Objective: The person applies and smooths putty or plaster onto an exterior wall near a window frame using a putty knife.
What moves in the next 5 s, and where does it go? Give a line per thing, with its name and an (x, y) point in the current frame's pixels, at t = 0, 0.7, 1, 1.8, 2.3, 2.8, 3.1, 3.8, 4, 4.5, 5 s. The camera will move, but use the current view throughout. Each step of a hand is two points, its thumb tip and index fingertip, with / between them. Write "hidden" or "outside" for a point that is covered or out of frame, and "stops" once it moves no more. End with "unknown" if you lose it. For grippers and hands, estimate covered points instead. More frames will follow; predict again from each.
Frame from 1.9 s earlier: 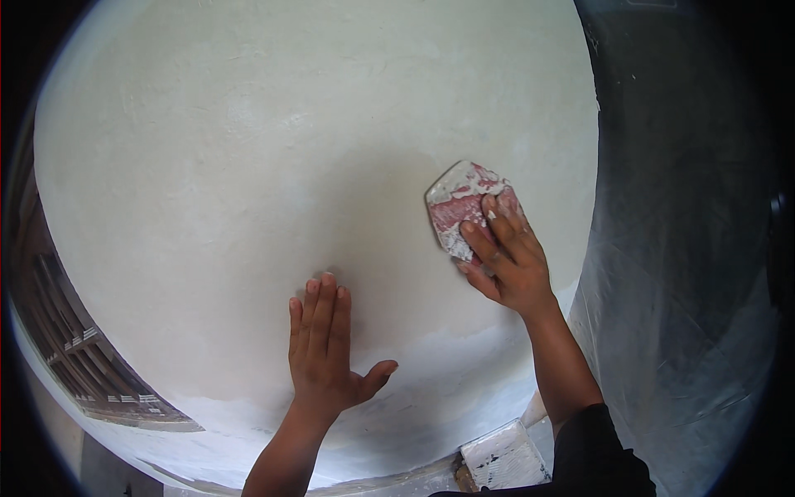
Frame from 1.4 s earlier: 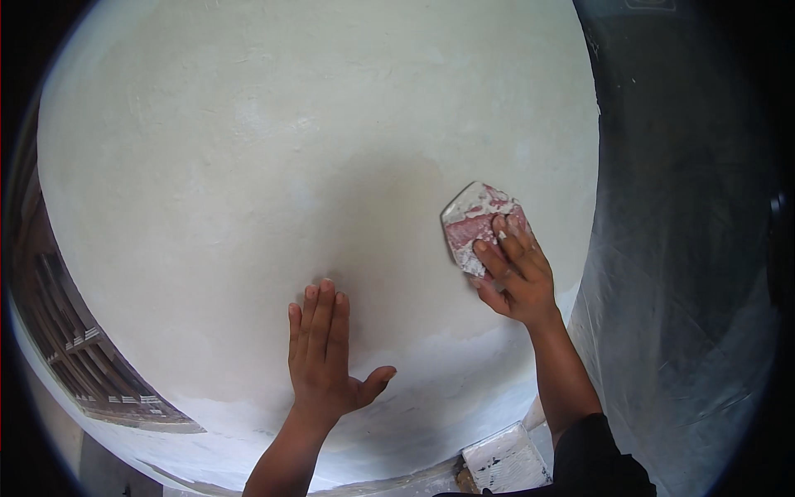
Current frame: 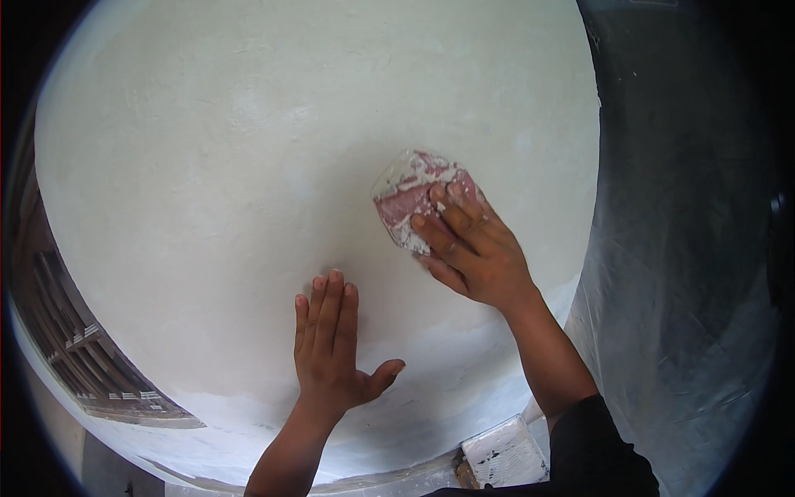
red plastic putty scraper: (426, 201) (458, 194) (476, 206) (472, 212) (461, 210) (482, 227) (475, 243) (471, 454) (473, 483) (510, 478) (504, 483)
right hand: (433, 258)/(421, 223) (456, 253)/(448, 213) (469, 260)/(467, 223) (462, 267)/(458, 236) (462, 263)/(455, 231) (468, 273)/(465, 242) (470, 294)/(466, 265) (490, 464)/(483, 458) (488, 491)/(484, 484) (522, 486)/(520, 480) (511, 483)/(514, 481)

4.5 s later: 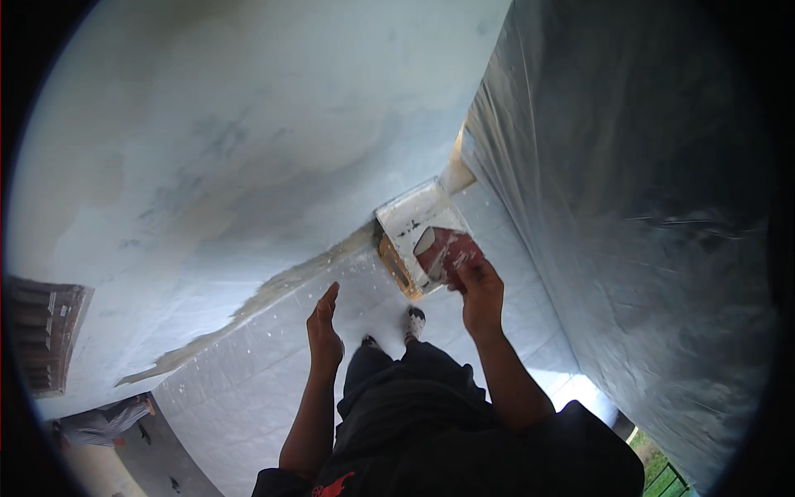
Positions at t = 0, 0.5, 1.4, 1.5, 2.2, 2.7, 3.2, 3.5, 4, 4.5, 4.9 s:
red plastic putty scraper: (445, 252) (435, 263) (418, 270) (420, 270) (431, 270) (441, 256) (442, 208) (397, 106) hidden hidden hidden
left hand: (318, 302)/(334, 287) (382, 274)/(390, 284) (381, 266)/(401, 279) (381, 266)/(402, 279) (376, 271)/(396, 283) (368, 263)/(390, 273) (329, 232)/(358, 232) (205, 205)/(243, 170) unknown
right hand: (462, 264)/(458, 256) (443, 263)/(446, 261) (428, 267)/(428, 266) (430, 267)/(430, 265) (441, 269)/(437, 267) (451, 262)/(450, 254) (466, 217)/(452, 203) (459, 98)/(414, 89) unknown

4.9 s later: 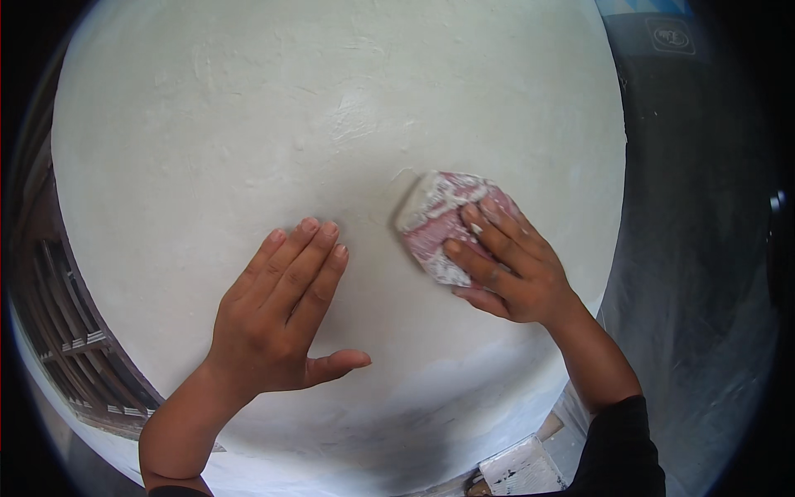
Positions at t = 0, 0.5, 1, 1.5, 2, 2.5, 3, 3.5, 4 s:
red plastic putty scraper: (453, 226) (444, 227) (471, 225) (473, 228) (472, 234) (431, 228) (450, 238) (444, 219) (441, 216)
left hand: (374, 351)/(339, 250) (377, 360)/(342, 262) (384, 356)/(348, 265) (393, 360)/(360, 272) (388, 367)/(356, 285) (391, 376)/(368, 296) (395, 386)/(371, 308) unknown
right hand: (455, 292)/(445, 247) (457, 290)/(441, 251) (470, 284)/(459, 244) (475, 284)/(464, 246) (468, 289)/(456, 257) (444, 291)/(426, 258) (457, 292)/(442, 264) (455, 282)/(440, 245) (455, 281)/(441, 242)

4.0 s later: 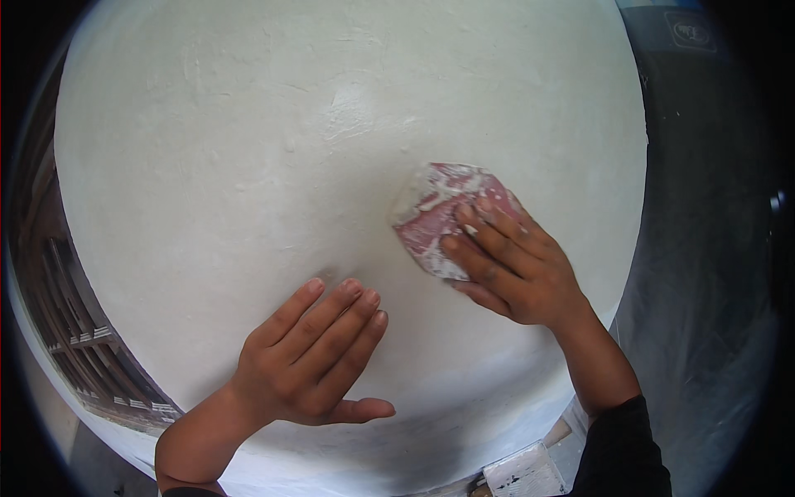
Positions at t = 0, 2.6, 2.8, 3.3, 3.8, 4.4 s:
red plastic putty scraper: (452, 220) (471, 232) (487, 233) (462, 235) (487, 216) (516, 327)
left hand: (395, 408)/(373, 318) (411, 406)/(386, 321) (406, 411)/(381, 325) (410, 417)/(388, 330) (401, 419)/(378, 334) (393, 454)/(373, 384)
right hand: (465, 289)/(451, 248) (481, 299)/(470, 265) (483, 296)/(478, 260) (474, 298)/(462, 264) (481, 276)/(471, 235) (508, 380)/(513, 352)

